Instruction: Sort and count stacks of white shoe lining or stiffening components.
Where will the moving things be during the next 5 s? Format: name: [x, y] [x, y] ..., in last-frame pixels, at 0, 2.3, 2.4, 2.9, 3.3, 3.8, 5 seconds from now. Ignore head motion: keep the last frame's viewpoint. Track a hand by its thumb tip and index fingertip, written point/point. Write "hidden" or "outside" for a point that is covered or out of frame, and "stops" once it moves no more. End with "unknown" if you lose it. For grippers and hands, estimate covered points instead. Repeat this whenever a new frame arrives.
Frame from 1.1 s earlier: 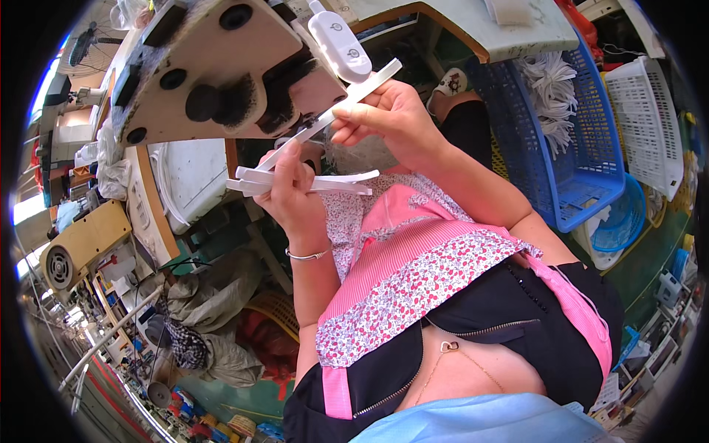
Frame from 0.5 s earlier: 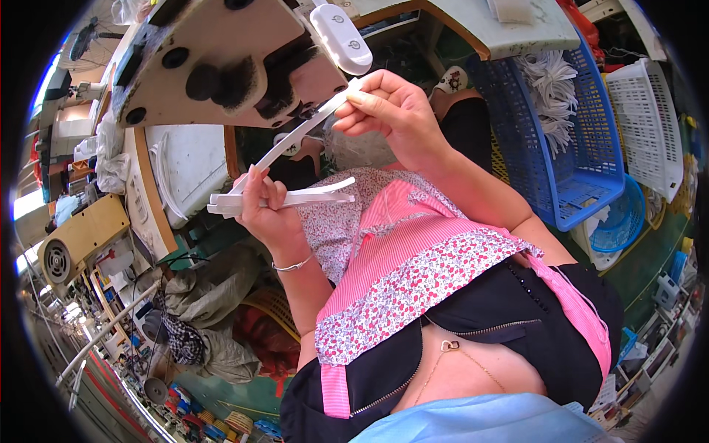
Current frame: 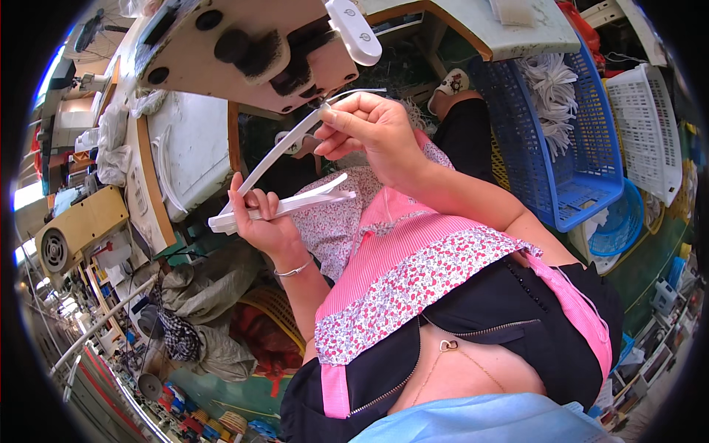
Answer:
thick stack of white lining strips: [514, 12] outside [523, 25] [406, 132] [378, 126] [370, 114] [366, 106]
left hand: [228, 193]/[240, 178] [325, 169]/[315, 160] [382, 163]/[375, 144] [365, 131]/[367, 121] [330, 127]/[338, 117] [333, 113]/[336, 117] [332, 117]/[331, 120]
right hand: [331, 113]/[329, 117] outside [522, 48]/[511, 28] [401, 149]/[394, 132] [389, 122]/[385, 117] [391, 111]/[387, 103] [378, 99]/[378, 91]

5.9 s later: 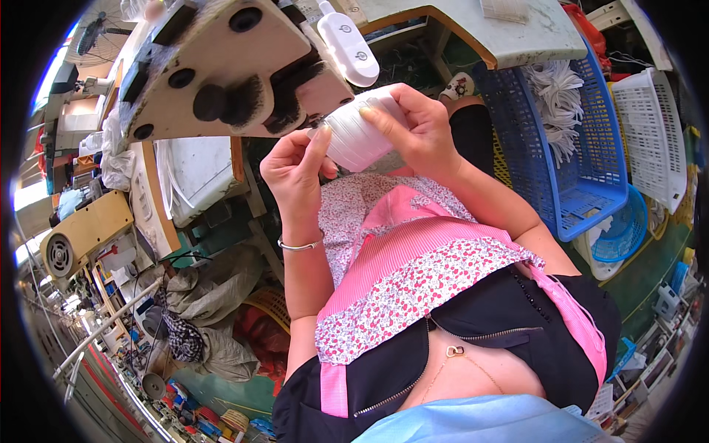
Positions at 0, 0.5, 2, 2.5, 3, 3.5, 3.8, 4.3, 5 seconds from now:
thick stack of white lining strips: [359, 130] [350, 134] [332, 148] [322, 150] [323, 154] [338, 158] [358, 149] [399, 110] [379, 111]
left hand: [322, 131]/[321, 132] [311, 131]/[311, 134] [306, 136]/[306, 132] [300, 133]/[302, 132] [295, 137]/[296, 135] [311, 138]/[312, 137] [329, 130]/[330, 132] [330, 124]/[335, 124] [293, 144]/[299, 142]
right hand: [369, 115]/[368, 105] [362, 127]/[363, 119] [341, 129]/[348, 126] [339, 132]/[343, 135] [335, 131]/[339, 137] [338, 126]/[341, 126] [347, 128]/[354, 119] [453, 70]/[444, 64] [421, 62]/[417, 49]

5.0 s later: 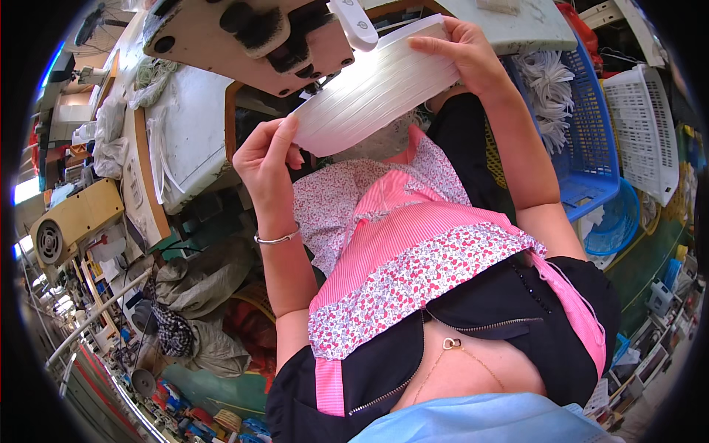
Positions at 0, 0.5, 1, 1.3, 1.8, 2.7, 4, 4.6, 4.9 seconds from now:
thick stack of white lining strips: [373, 89] [369, 90] [345, 109] [327, 125] [303, 149] [354, 105] [359, 110] [374, 106] [360, 113]
left hand: [288, 120]/[294, 118] [303, 115]/[300, 117] [277, 131]/[274, 137] [258, 145]/[258, 149] [245, 176]/[248, 179] [296, 115]/[289, 120] [330, 109]/[332, 113] [346, 102]/[349, 108] [334, 107]/[335, 117]
right hand: [415, 44]/[410, 33] [401, 52]/[393, 42] [385, 66]/[382, 56] [360, 84]/[368, 76] [319, 115]/[335, 106] [401, 61]/[412, 57] [356, 98]/[360, 93] [371, 87]/[374, 84] [358, 96]/[362, 88]

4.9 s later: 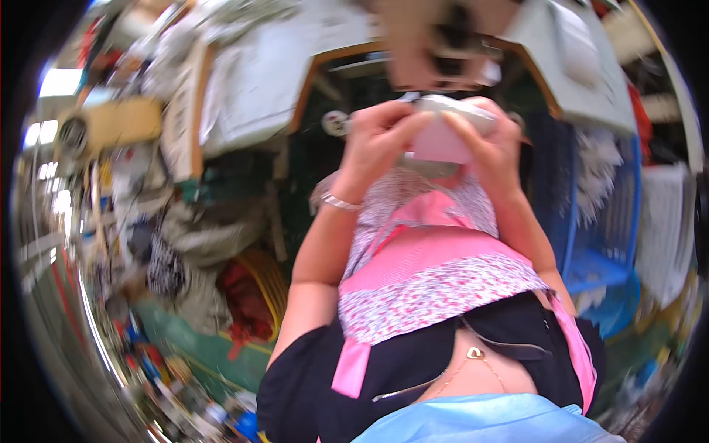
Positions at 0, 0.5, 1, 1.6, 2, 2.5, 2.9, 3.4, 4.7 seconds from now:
thick stack of white lining strips: [445, 133] [450, 125] [442, 130] [440, 127] [438, 124] [443, 128] [439, 130] [431, 132] [416, 138]
left hand: [425, 118]/[420, 127] [421, 117]/[422, 124] [412, 114]/[415, 117] [410, 111]/[412, 118] [416, 110]/[417, 114] [426, 108]/[428, 113] [409, 108]/[413, 111] [403, 108]/[405, 110] [401, 110]/[404, 110]
right hand: [452, 118]/[455, 112] [446, 113]/[448, 104] [439, 115]/[441, 109] [434, 115]/[438, 107] [446, 114]/[447, 109] [456, 109]/[456, 104] [443, 110]/[446, 109] [439, 111]/[439, 110] [424, 116]/[427, 120]

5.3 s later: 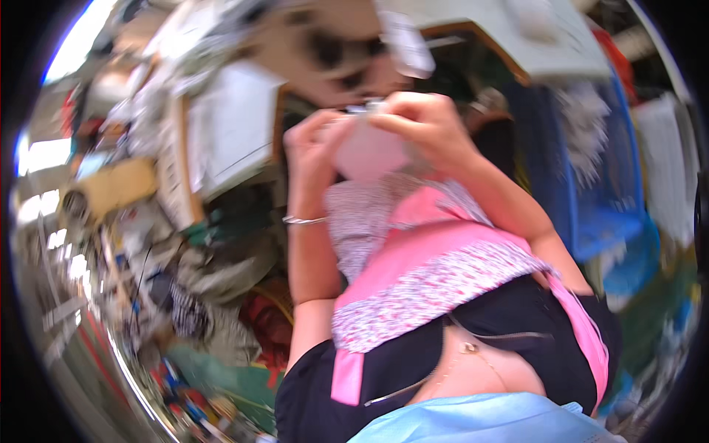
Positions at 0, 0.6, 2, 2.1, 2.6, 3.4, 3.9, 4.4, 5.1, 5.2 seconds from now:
thick stack of white lining strips: [369, 145] [372, 145] [442, 142] [453, 143] [458, 140] [461, 123] [456, 130] [448, 139] stops
left hand: [352, 120]/[354, 124] [359, 109]/[361, 114] [392, 142]/[391, 141] [408, 147]/[408, 143] [396, 153]/[402, 152] [385, 117]/[394, 122] [381, 119]/[388, 124] [371, 119]/[379, 123] [379, 118]/[386, 126] [378, 118]/[385, 126]
right hand: [379, 120]/[384, 126] [387, 103]/[400, 110] [488, 128]/[486, 109] [496, 127]/[491, 113] [499, 123]/[494, 107] [519, 114]/[519, 98] [511, 129]/[515, 116] [497, 150]/[509, 147] [509, 146]/[521, 142] [507, 149]/[519, 145]

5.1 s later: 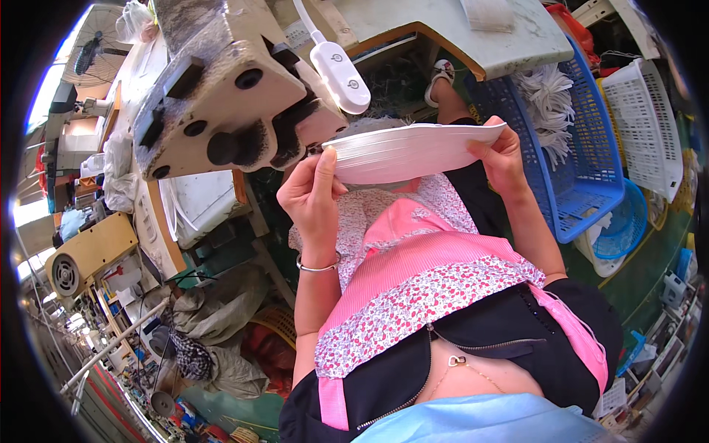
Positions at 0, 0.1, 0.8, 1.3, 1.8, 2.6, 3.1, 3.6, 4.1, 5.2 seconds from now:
thick stack of white lining strips: [408, 153] [407, 154] [407, 154] [408, 138] [395, 129] [332, 164] [359, 159] [371, 147] [342, 164] [303, 206]
left hand: [327, 152]/[337, 157] [326, 152]/[336, 157] [325, 152]/[334, 155] [324, 152]/[332, 153] [313, 156]/[317, 154] [254, 204]/[261, 199] [310, 181]/[301, 179] [320, 153]/[312, 157] [295, 172]/[286, 182] [260, 230]/[261, 240]
right hand: [469, 146]/[481, 140] [467, 149]/[479, 143] [466, 148]/[479, 141] [467, 124]/[474, 109] [452, 95]/[443, 72] [379, 113]/[367, 106] [398, 123]/[388, 116] [424, 101]/[411, 94] [388, 117]/[375, 111] [311, 171]/[311, 172]

